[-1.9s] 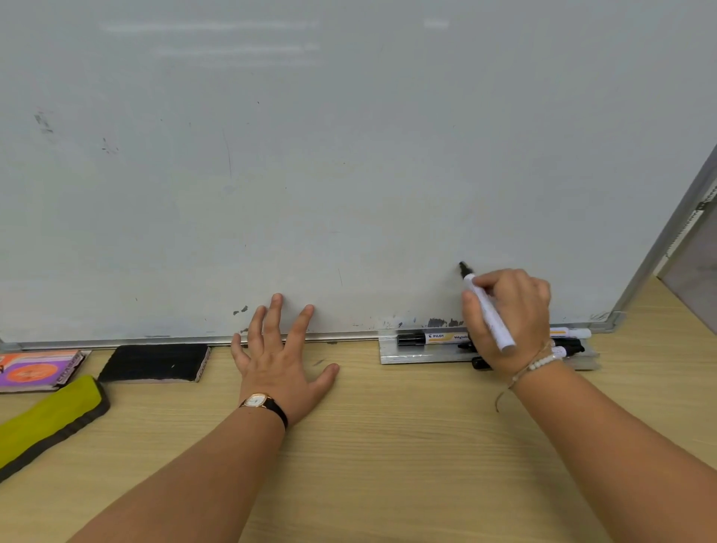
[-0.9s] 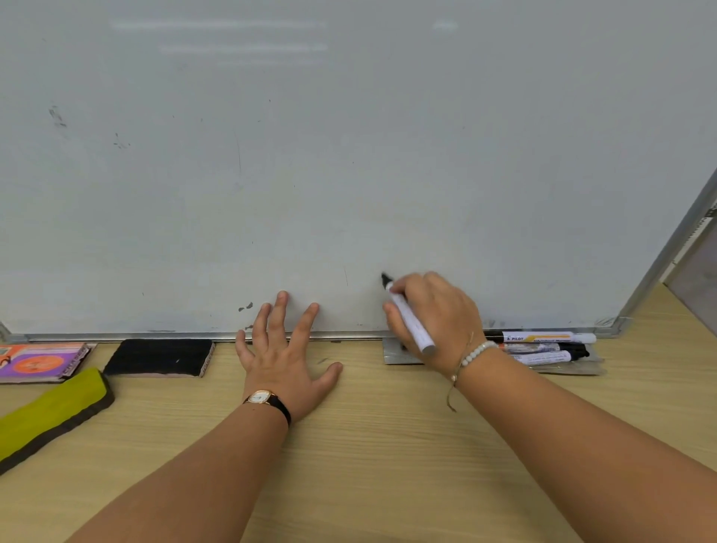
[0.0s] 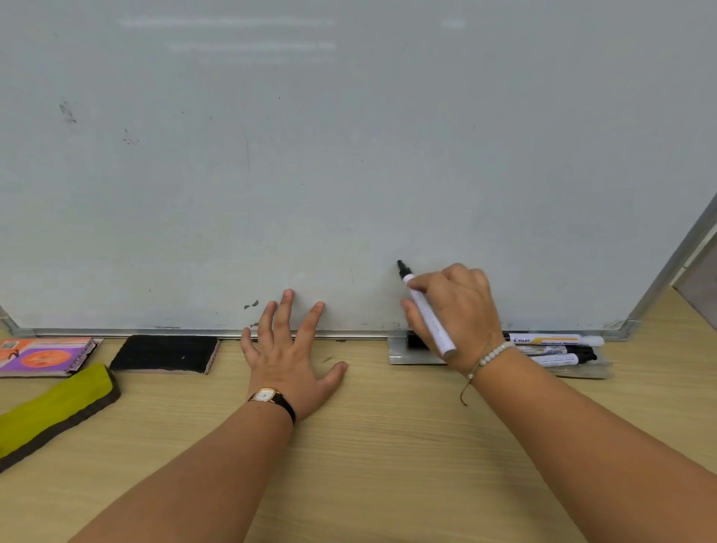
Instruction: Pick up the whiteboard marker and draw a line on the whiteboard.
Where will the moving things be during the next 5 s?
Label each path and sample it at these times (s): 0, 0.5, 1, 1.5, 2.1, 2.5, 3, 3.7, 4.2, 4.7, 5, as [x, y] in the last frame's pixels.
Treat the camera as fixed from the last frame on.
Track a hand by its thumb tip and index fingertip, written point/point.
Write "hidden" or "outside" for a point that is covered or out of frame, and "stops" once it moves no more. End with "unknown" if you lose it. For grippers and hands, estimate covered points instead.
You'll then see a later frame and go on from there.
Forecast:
white marker without cap: [427, 310] [440, 323] [456, 347] [500, 320] [501, 340] [503, 335] [517, 331] [500, 349] [497, 327] [449, 332] [442, 314]
right hand: [405, 297]/[411, 282] [421, 308]/[426, 299] [436, 333]/[443, 324] [478, 302]/[484, 298] [479, 320]/[485, 318] [481, 317]/[487, 315] [498, 312]/[500, 314] [479, 331]/[485, 334] [476, 310]/[482, 308] [426, 315]/[434, 317] [421, 298]/[428, 293]

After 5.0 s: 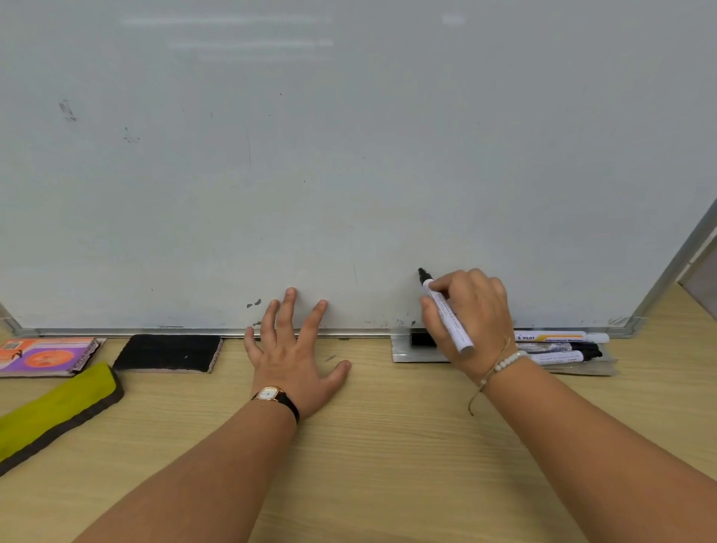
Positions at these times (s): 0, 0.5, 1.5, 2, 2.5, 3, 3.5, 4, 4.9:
white marker without cap: [446, 311] [391, 322] [376, 359] [397, 349] [440, 321] [476, 317] [471, 345] [502, 332] [525, 332]
right hand: [425, 296]/[431, 291] [369, 309]/[377, 301] [356, 346]/[364, 333] [375, 334]/[382, 321] [419, 306]/[422, 296] [452, 302]/[457, 293] [448, 331]/[456, 327] [472, 316]/[486, 308] [504, 310]/[511, 314]

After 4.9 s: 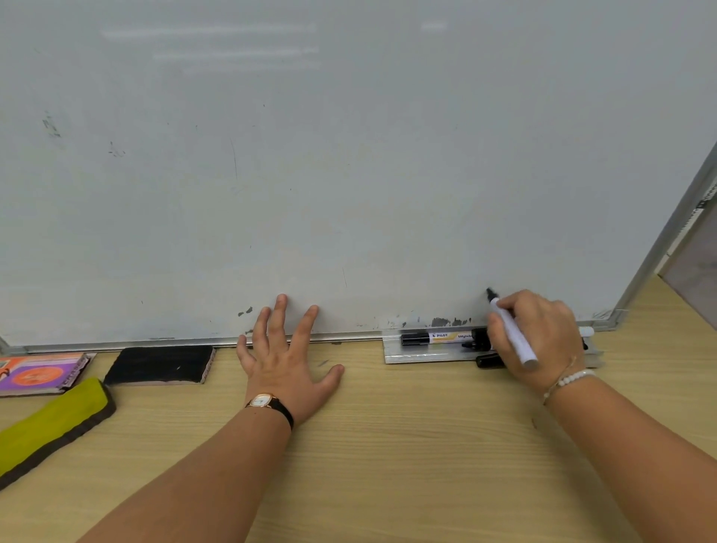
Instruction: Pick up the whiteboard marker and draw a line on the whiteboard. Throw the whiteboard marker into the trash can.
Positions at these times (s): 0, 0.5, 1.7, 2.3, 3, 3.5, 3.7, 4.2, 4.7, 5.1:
white marker without cap: [512, 328] [511, 338] [400, 411] [169, 503] outside outside outside outside hidden hidden
left hand: [341, 364]/[312, 305] [341, 364]/[313, 305] [330, 406]/[328, 394] [176, 509]/[192, 505] outside outside outside outside/[134, 515] [354, 411]/[360, 385] [374, 387]/[368, 335]
right hand: [491, 308]/[498, 312] [492, 318]/[500, 320] [408, 423]/[376, 385] [195, 499]/[167, 449] outside/[120, 482] outside/[128, 480] outside/[127, 481] [172, 498]/[194, 452] [410, 432]/[409, 406] [413, 371]/[421, 341]

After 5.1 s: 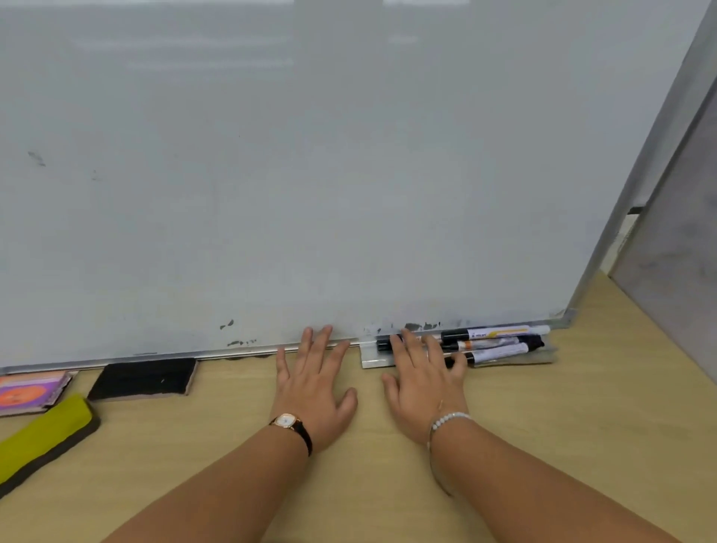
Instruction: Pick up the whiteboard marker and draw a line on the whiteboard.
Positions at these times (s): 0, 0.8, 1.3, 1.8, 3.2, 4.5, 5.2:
white marker with black cap: [419, 341] [387, 380] [390, 369] [386, 337] [422, 356] [451, 324] [475, 329]
left hand: [351, 389]/[345, 341] [366, 382]/[350, 385] [351, 370]/[348, 367] [346, 368]/[341, 361] [356, 363]/[324, 297] stops
right hand: [387, 373]/[396, 345] [368, 386]/[360, 374] [379, 373]/[377, 358] [409, 309]/[401, 319] [372, 334]/[379, 333] [412, 295]/[421, 287] [439, 296]/[447, 292]

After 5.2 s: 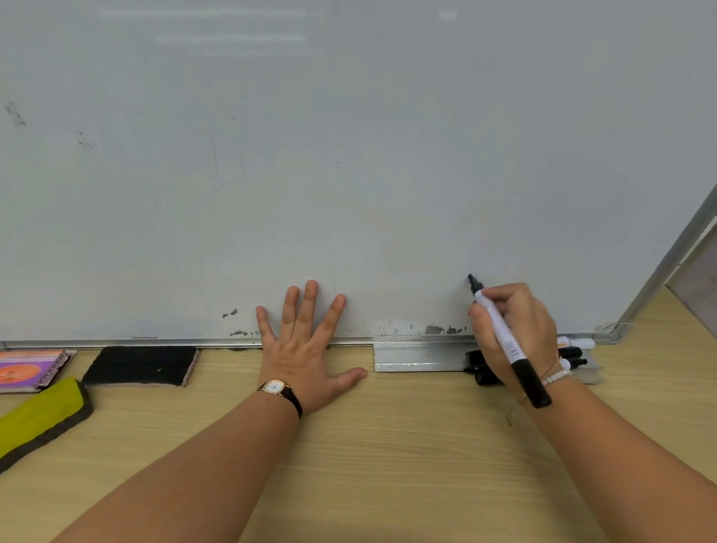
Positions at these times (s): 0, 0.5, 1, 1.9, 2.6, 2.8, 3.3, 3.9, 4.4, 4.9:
white marker with black cap: [509, 340] [504, 358] [521, 309] [429, 287] [455, 321] [437, 364] [489, 333] [489, 361] [531, 348] [529, 347]
right hand: [470, 302]/[479, 296] [464, 322]/[469, 318] [476, 266]/[482, 264] [388, 254]/[392, 243] [420, 287]/[421, 279] [402, 335]/[411, 328] [450, 299]/[455, 289] [453, 335]/[461, 328] [492, 304]/[498, 308] [497, 306]/[499, 311]

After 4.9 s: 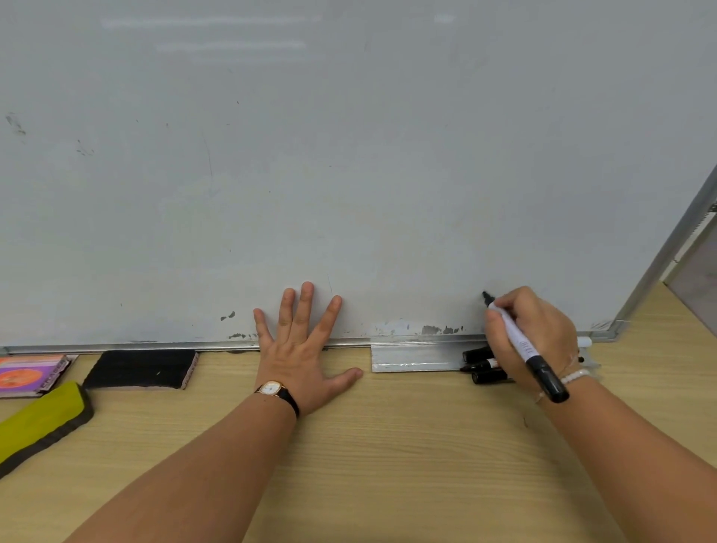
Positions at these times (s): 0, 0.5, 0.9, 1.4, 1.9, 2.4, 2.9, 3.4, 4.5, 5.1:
white marker with black cap: [524, 346] [532, 353] [548, 342] [499, 348] [446, 359] [377, 290] [419, 212] [467, 272] [515, 116] [488, 230]
left hand: [360, 367]/[332, 291] [360, 367]/[332, 292] [360, 368]/[333, 292] [360, 368]/[332, 292] [361, 368]/[332, 292] [360, 366]/[332, 292] [360, 367]/[332, 291] [359, 366]/[332, 291] [349, 134]/[329, 42] [347, 137]/[327, 47]
right hand: [491, 305]/[494, 311] [499, 314]/[504, 324] [515, 300]/[516, 311] [463, 311]/[468, 319] [412, 331]/[424, 328] [338, 261]/[350, 245] [376, 172]/[387, 161] [435, 229]/[442, 219] [481, 46]/[489, 47] [447, 181]/[448, 174]

